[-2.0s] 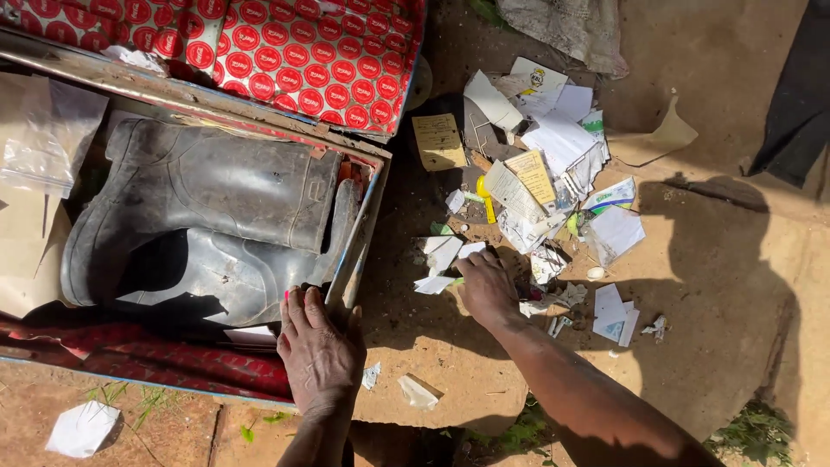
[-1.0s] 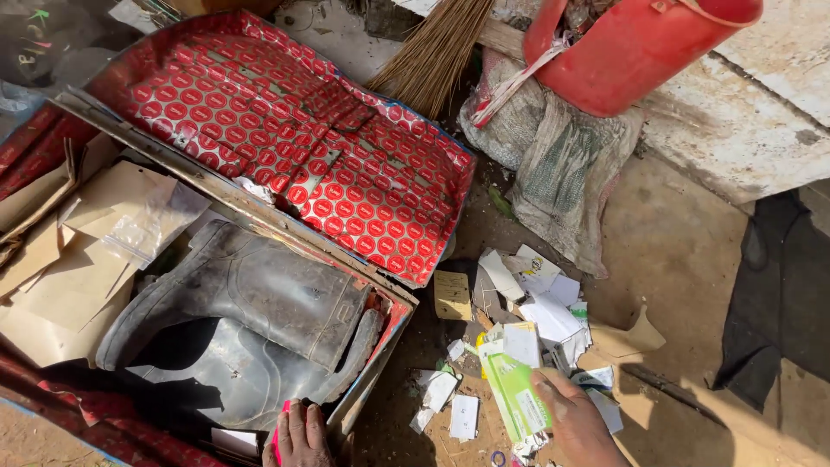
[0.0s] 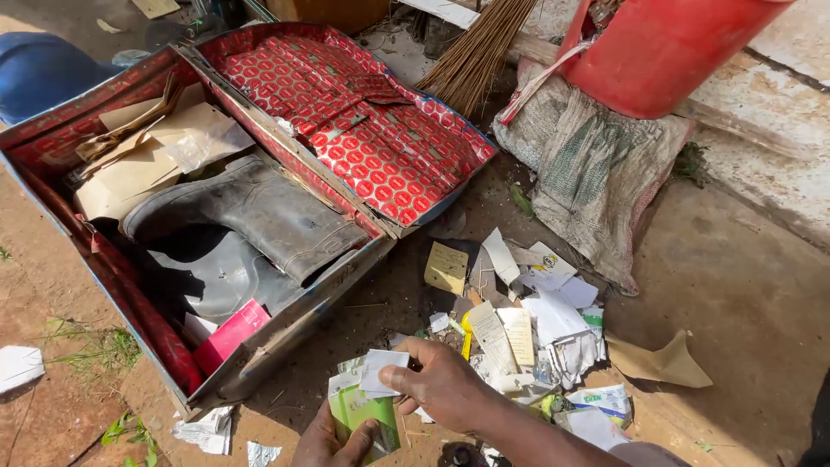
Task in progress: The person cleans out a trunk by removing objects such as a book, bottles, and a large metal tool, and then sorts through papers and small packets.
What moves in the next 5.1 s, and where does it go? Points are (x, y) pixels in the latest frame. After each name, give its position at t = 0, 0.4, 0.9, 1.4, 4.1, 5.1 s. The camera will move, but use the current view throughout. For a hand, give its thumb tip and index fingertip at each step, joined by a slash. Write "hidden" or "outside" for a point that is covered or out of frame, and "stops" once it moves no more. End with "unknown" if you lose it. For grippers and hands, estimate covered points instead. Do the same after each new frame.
green paper packet: (362, 415) (401, 402) (441, 388) (410, 372) outside outside
small white square paper: (384, 372) (404, 381) (465, 330) stops
left hand: (377, 417)/(362, 390) (418, 422)/(388, 382) (358, 435)/(350, 404) (384, 441)/(357, 404) outside (369, 452)/(380, 432)
right hand: (384, 372)/(394, 341) (405, 377)/(394, 369) (441, 395)/(449, 357) (410, 409)/(420, 360) outside (427, 391)/(421, 389)

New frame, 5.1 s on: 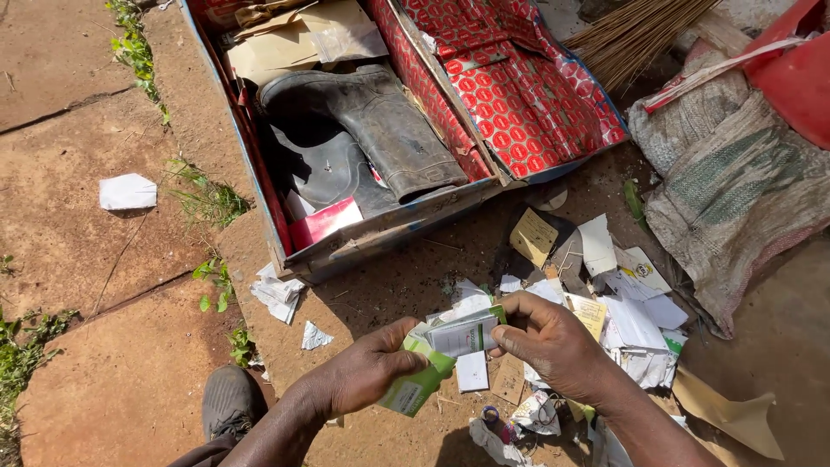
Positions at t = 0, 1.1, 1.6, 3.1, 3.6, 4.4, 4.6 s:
green paper packet: (415, 380) (404, 356) (399, 349) (414, 357) (396, 312) (438, 353) (432, 352)
bunch of green and white cards: (464, 333) (467, 325) (465, 319) (481, 303) (474, 315) (475, 321) (468, 316)
left hand: (422, 363)/(435, 352) (436, 333)/(435, 322) (435, 326)/(426, 316) (469, 407)/(441, 297) (429, 321)/(424, 281) (463, 372)/(457, 331) (451, 357)/(457, 328)
right hand: (494, 332)/(487, 329) (503, 324)/(490, 284) (518, 292)/(516, 290) (500, 317)/(487, 300) (485, 325)/(476, 263) (470, 338)/(468, 276) (476, 334)/(464, 277)

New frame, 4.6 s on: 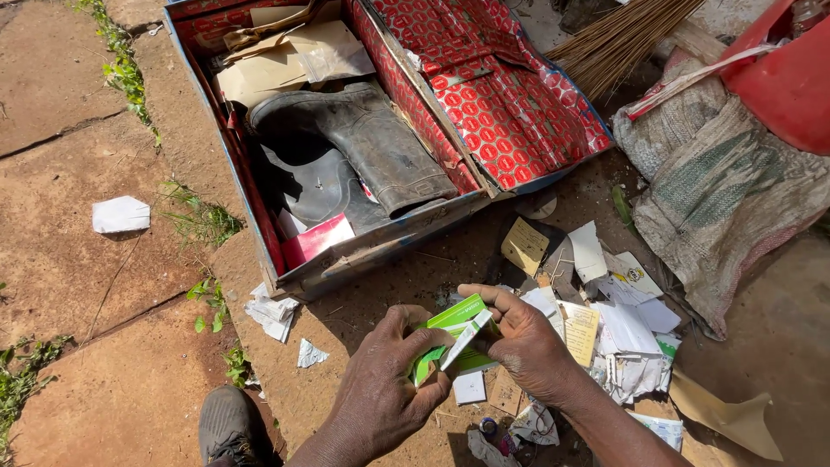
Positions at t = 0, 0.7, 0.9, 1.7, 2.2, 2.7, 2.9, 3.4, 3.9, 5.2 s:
green paper packet: (427, 367) (405, 341) (403, 340) (390, 324) (391, 325) (391, 329) (393, 339) (393, 372) (394, 379) (391, 408)
bunch of green and white cards: (462, 330) (445, 316) (447, 317) (446, 313) (445, 313) (445, 313) (446, 313) (446, 316) (446, 319) (464, 339)
left hand: (446, 372)/(451, 342) (414, 345)/(421, 327) (416, 344)/(426, 327) (423, 320)/(416, 323) (423, 322)/(414, 327) (422, 323)/(414, 327) (421, 322)/(414, 326) (415, 316)/(420, 325) (412, 313)/(416, 325) (427, 332)/(455, 359)
right hand: (471, 347)/(458, 291) (465, 350)/(450, 289) (461, 342)/(458, 309) (489, 317)/(473, 288) (481, 319)/(470, 289) (479, 317)/(466, 286) (480, 318)/(468, 286) (480, 317)/(467, 284) (473, 328)/(468, 278) (484, 331)/(462, 322)

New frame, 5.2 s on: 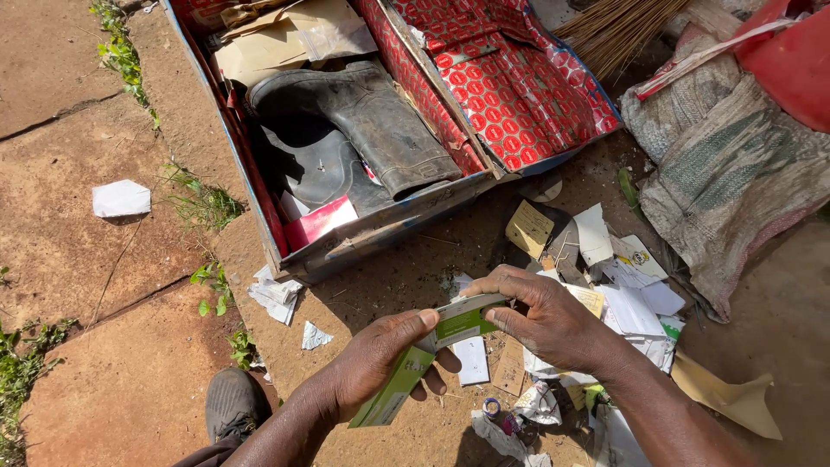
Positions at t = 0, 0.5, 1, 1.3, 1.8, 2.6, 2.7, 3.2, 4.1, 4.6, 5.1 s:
green paper packet: (394, 387) (394, 393) (399, 382) (412, 352) (385, 324) (395, 358) (396, 361) (403, 359) (383, 150) (284, 133) (284, 133)
bunch of green and white cards: (467, 319) (448, 338) (442, 333) hidden hidden hidden hidden hidden hidden hidden hidden
small white rectangular card: (471, 361) (471, 361) (471, 361) (471, 361) (467, 369) (454, 284) (449, 292) (449, 306) hidden hidden hidden
long off-white receipt: hidden hidden hidden hidden (554, 316) (554, 316) (554, 316) (554, 316) (554, 316) (554, 316) (538, 309)
left hand: (430, 312)/(458, 339) (427, 306)/(466, 356) (439, 312)/(466, 330) (452, 296)/(459, 293) (401, 270)/(413, 263) (389, 269)/(437, 289) (393, 273)/(440, 290) (417, 287)/(447, 289) (353, 230)/(317, 208) (368, 285)/(356, 265) (426, 330)/(417, 313)
right hand: (487, 311)/(465, 302) (480, 329)/(452, 318) (458, 325)/(440, 296) (459, 327)/(438, 304) (477, 375)/(477, 344) (475, 279)/(475, 263) (472, 284)/(470, 274) (440, 317)/(420, 317) (396, 125)/(409, 123) (470, 199)/(467, 196) (534, 331)/(541, 290)

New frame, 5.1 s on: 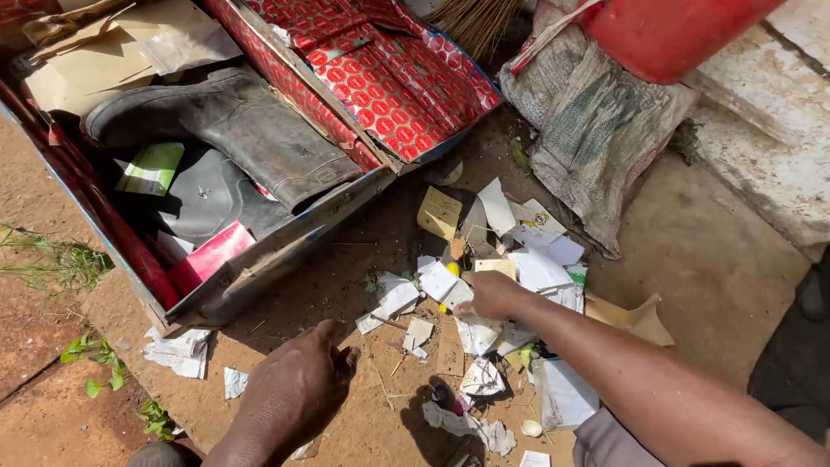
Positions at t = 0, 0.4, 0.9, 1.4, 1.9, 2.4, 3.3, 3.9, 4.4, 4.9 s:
yellow printed card: (494, 270) (494, 270) (487, 290) (424, 328) (427, 329) (414, 328) (408, 309) (358, 297) (355, 312) (345, 299)
folded white paper: (539, 269) (539, 269) (539, 269) (539, 269) (539, 269) (539, 269) (477, 243) (405, 277) (386, 305) (375, 297)
long off-white receipt: (459, 297) (449, 342) (449, 342) (449, 342) (449, 342) (449, 342) hidden hidden hidden hidden
left hand: (350, 351)/(339, 335) (343, 367)/(334, 352) (363, 353)/(354, 339) (388, 320)/(374, 288) (387, 311)/(386, 277) (376, 318)/(351, 272) (364, 304)/(358, 282) (324, 306)/(317, 309) (334, 314)/(327, 294) (305, 294)/(328, 296)
right hand: (463, 317)/(461, 275) (496, 272)/(497, 277) (489, 284)/(483, 261) (472, 303)/(465, 291) (520, 307)/(517, 314) (542, 246)/(554, 244) (502, 266)/(509, 277) (436, 302)/(427, 285) (416, 335)/(438, 328) (390, 323)/(419, 325)

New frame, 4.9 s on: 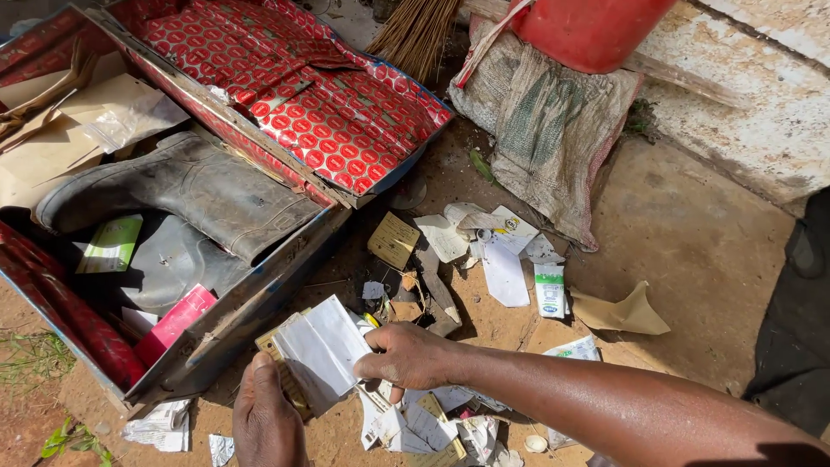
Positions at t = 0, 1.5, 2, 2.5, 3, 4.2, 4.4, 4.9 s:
folded white paper: (323, 353) (296, 346) (263, 330) (279, 336) (304, 356) (287, 353) (307, 359) (291, 351)
dark yellow printed card: (393, 240) (334, 369) (312, 348) (323, 353) (320, 353) hidden hidden hidden
yellow stamped card: (434, 437) (434, 437) (434, 437) outside (342, 412) (287, 416) (295, 420) (318, 418)
brown cardboard tag: hidden hidden hidden (421, 382) (421, 382) (393, 396) (359, 383) (316, 356)
crumpled white printed paper: (467, 398) (467, 398) (453, 385) (469, 310) stops
left hand: (263, 356)/(292, 352) (319, 367)/(325, 354) (297, 349)/(294, 341) (312, 358)/(308, 343) (326, 365)/(339, 359) (322, 371)/(318, 356) (342, 364)/(348, 361) (329, 360)/(327, 351)
right hand: (356, 370)/(387, 367) (346, 341)/(345, 331) (446, 366)/(430, 331) (438, 442)/(443, 426) (366, 343)/(361, 334) (390, 365)/(385, 356) (384, 348)/(376, 335) (432, 350)/(433, 336)

